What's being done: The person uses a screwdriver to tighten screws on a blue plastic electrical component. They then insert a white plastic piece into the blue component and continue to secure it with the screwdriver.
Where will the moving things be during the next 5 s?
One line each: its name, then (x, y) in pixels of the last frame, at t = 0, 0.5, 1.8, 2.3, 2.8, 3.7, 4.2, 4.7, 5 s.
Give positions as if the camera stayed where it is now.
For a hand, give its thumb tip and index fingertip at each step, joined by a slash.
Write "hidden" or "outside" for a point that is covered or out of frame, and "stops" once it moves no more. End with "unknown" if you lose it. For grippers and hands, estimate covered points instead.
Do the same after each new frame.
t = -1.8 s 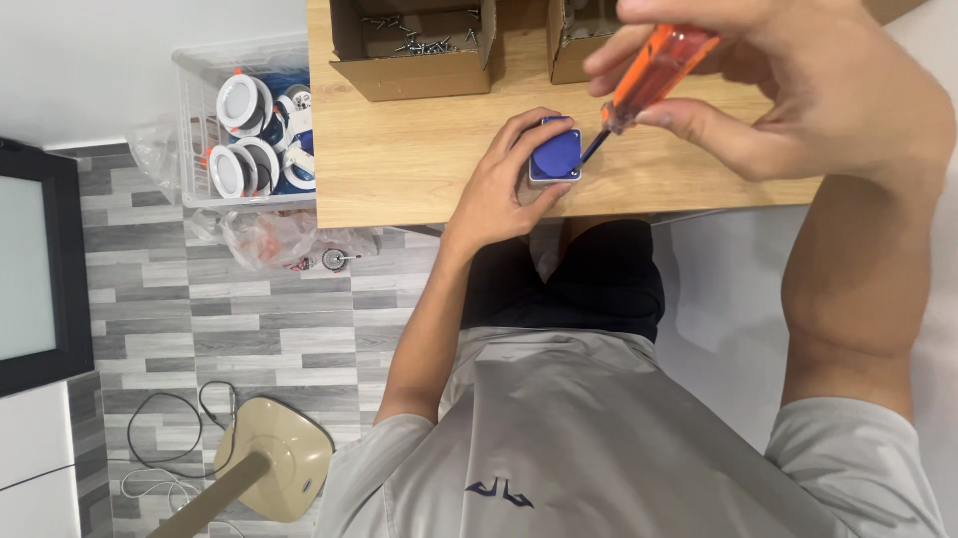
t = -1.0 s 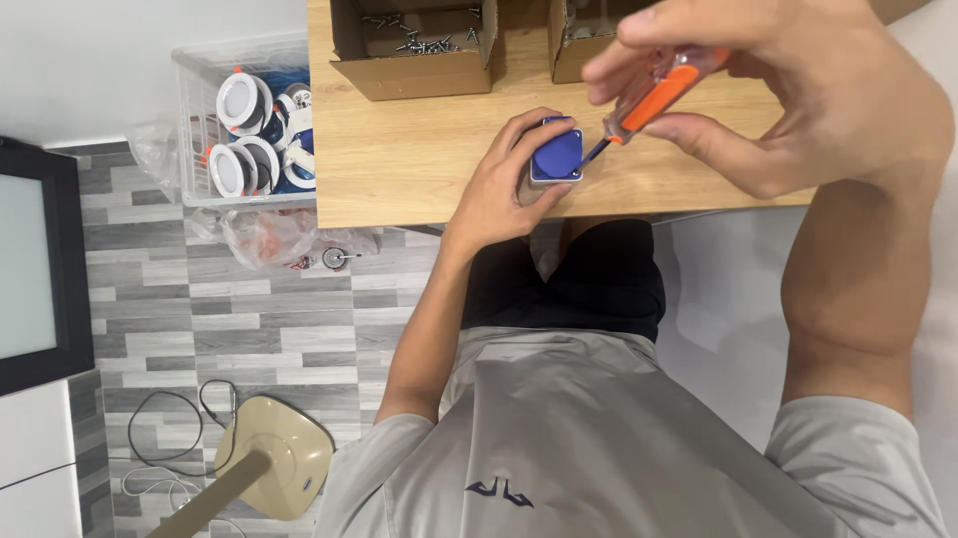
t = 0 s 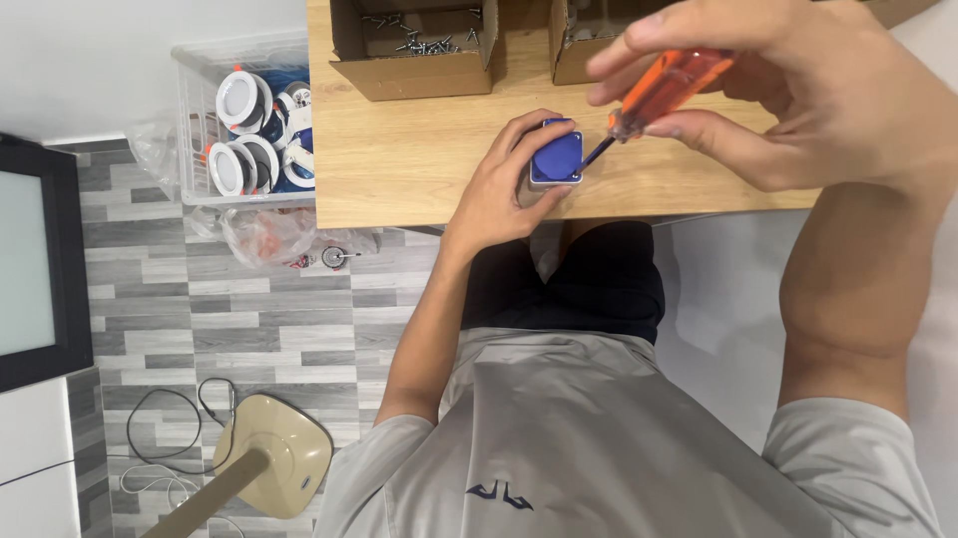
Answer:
orange-handled screwdriver: (626, 123) (618, 126) (625, 96) (853, 315) (561, 50) (501, 7) (541, 46) (632, 119) (646, 209)
blue-lidded socket with white housing: (554, 158) (554, 159) (561, 172) (571, 184) (560, 175) (562, 165) stops
small silver screw: hidden hidden hidden hidden hidden outside (440, 6) (479, 59) (475, 173)
left hand: (571, 185)/(571, 125) (570, 184)/(570, 126) (586, 188)/(550, 138) (588, 201)/(555, 143) (575, 180)/(550, 134) (580, 175)/(553, 126) (582, 178)/(531, 112) (467, 157)/(448, 126) (467, 191)/(452, 154)
right hand: (661, 120)/(620, 48) (580, 140)/(632, 47) (610, 108)/outside (861, 312)/(842, 300) (601, 81)/(607, 22) (524, 36)/(556, 1) (565, 77)/(616, 52) (670, 145)/(763, 145) (699, 234)/(771, 228)

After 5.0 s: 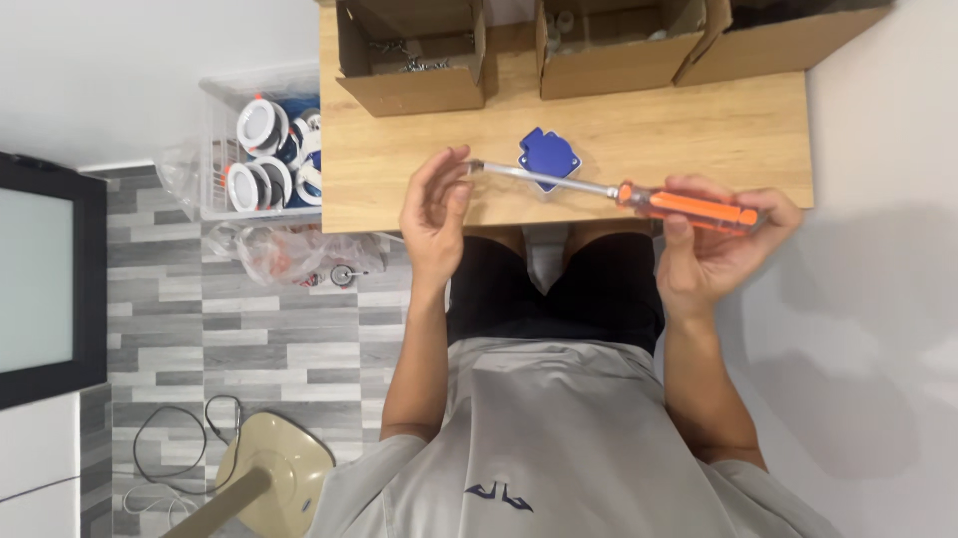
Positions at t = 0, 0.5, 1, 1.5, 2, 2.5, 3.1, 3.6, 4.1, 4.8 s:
orange-handled screwdriver: (626, 194) (623, 251) (627, 271) (580, 277) (512, 272) (433, 169) (499, 139) (531, 128) (519, 142) (523, 108)
blue-lidded socket with white housing: (548, 158) (548, 158) (548, 158) (548, 158) (548, 158) (546, 164) (555, 171) (561, 176) (551, 170) (551, 172)
small silver screw: (469, 164) (483, 242) (497, 277) (492, 303) (498, 273) (511, 213) hidden hidden hidden hidden
left hand: (464, 187)/(450, 153) (487, 248)/(478, 241) (498, 287)/(492, 278) (516, 320)/(513, 283) (527, 287)/(507, 209) (461, 169)/(349, 95) (540, 146)/(469, 61) (569, 145)/(535, 48) (536, 68)/(472, 80) (569, 101)/(502, 53)
right hand: (675, 215)/(741, 208) (673, 266)/(722, 246) (674, 277)/(718, 255) (614, 277)/(614, 246) (537, 259)/(540, 193) (539, 207)/(520, 135) (537, 208)/(530, 136) (537, 205)/(535, 142) (537, 210)/(532, 136) (538, 209)/(539, 147)

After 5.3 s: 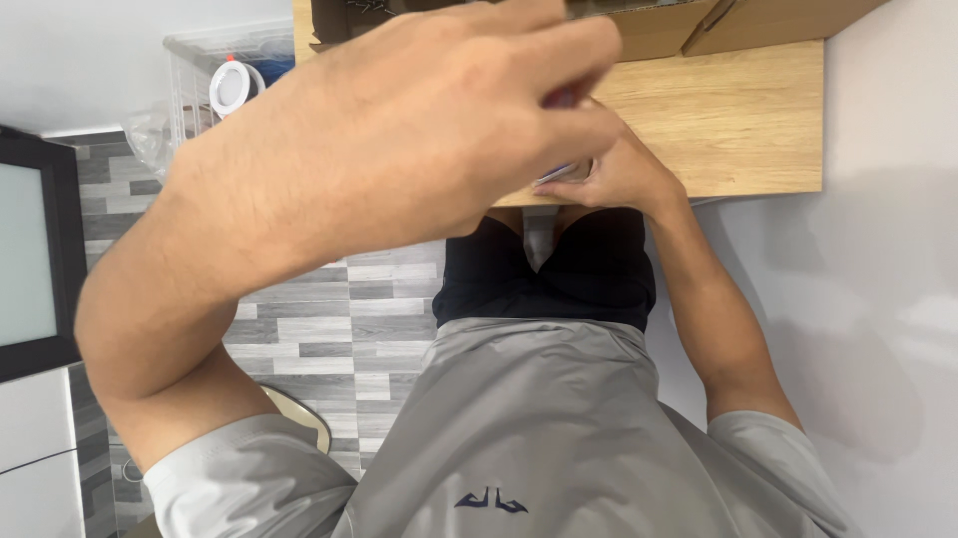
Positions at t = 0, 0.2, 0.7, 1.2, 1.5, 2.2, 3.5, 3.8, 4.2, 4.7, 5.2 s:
orange-handled screwdriver: (560, 99) (555, 106) (544, 123) (535, 139) hidden hidden (561, 75) (565, 93) hidden hidden hidden
left hand: (496, 125)/(520, 154) (496, 149)/(532, 189) (562, 125)/(525, 105) (530, 133)/(534, 97) (562, 92)/(534, 89) (540, 85)/(541, 48) (563, 120)/(550, 113) (514, 119)/(546, 144) (554, 82)/(536, 70) (464, 120)/(535, 162) (525, 97)/(525, 105)
right hand: (533, 192)/(543, 121) (534, 188)/(543, 135) (536, 192)/(539, 125) (535, 193)/(536, 128) (535, 194)/(542, 140) (533, 187)/(538, 139) (531, 190)/(546, 171) (532, 189)/(544, 135) (533, 192)/(541, 149) (533, 191)/(549, 142) (535, 193)/(536, 123)

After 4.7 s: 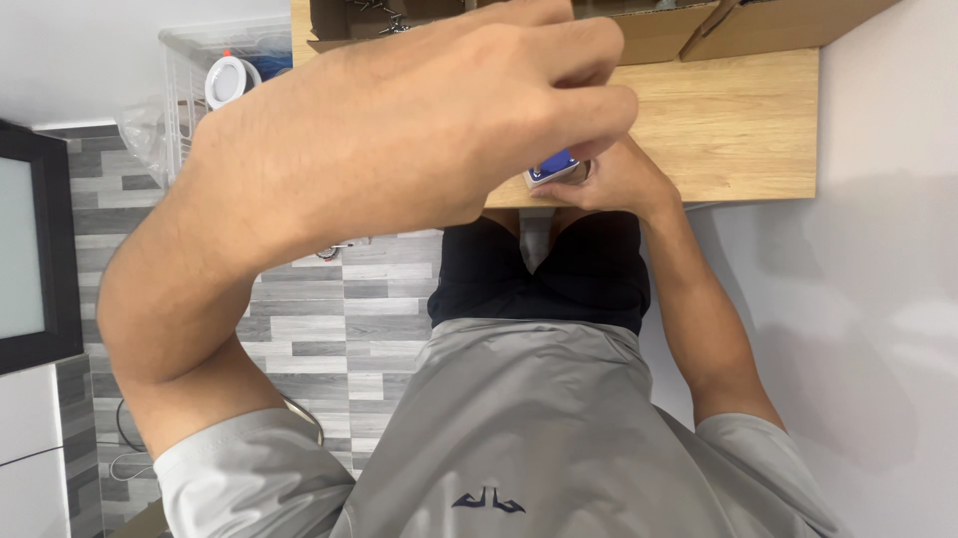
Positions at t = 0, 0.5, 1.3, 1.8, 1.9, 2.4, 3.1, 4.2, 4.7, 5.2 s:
orange-handled screwdriver: hidden hidden hidden (555, 144) (555, 140) (546, 145) (361, 152) (461, 141) (467, 136) (467, 136)
blue-lidded socket with white housing: (554, 166) (554, 166) (552, 164) (551, 154) (551, 151) (553, 155) (555, 135) (553, 139) (568, 143) (553, 146)
left hand: (467, 122)/(538, 166) (528, 100)/(528, 108) (540, 97)/(530, 89) (580, 183)/(571, 104) (579, 170)/(580, 98) (521, 137)/(612, 95) (327, 191)/(281, 183) (445, 153)/(404, 144) (502, 135)/(474, 118) (544, 167)/(539, 111)
right hand: (532, 193)/(548, 144) (534, 195)/(536, 125) (531, 196)/(532, 110) (538, 184)/(548, 148) (536, 190)/(542, 142) (531, 193)/(535, 130) (537, 180)/(546, 157) (529, 182)/(545, 88) (545, 179)/(580, 112) (552, 178)/(579, 119)

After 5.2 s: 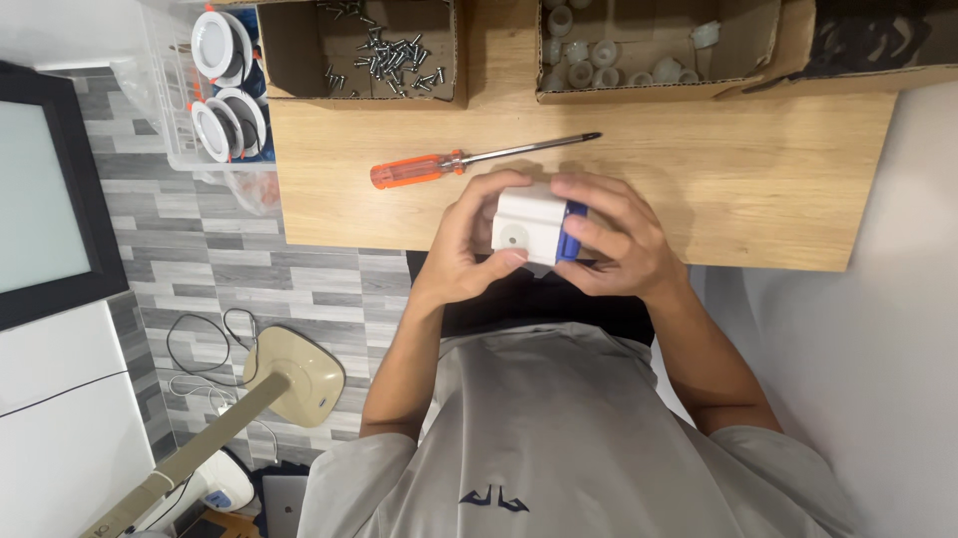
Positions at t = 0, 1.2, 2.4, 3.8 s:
blue-lidded socket with white housing: (536, 227) (549, 196) (558, 206) (439, 223)
left hand: (524, 253)/(527, 172) (535, 232)/(514, 168) (543, 266)/(518, 165) (458, 266)/(418, 202)
right hand: (534, 256)/(561, 218) (565, 241)/(578, 145) (530, 230)/(584, 174) (529, 242)/(559, 205)

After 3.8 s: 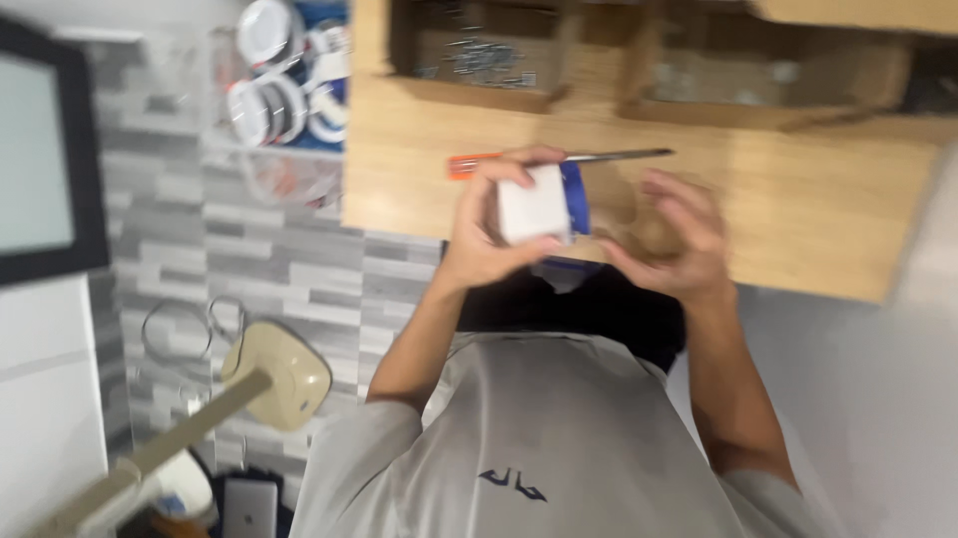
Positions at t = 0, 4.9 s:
left hand: (554, 246)/(522, 182) (640, 268)/(591, 202)
right hand: (606, 237)/(662, 196) (840, 160)/(857, 166)

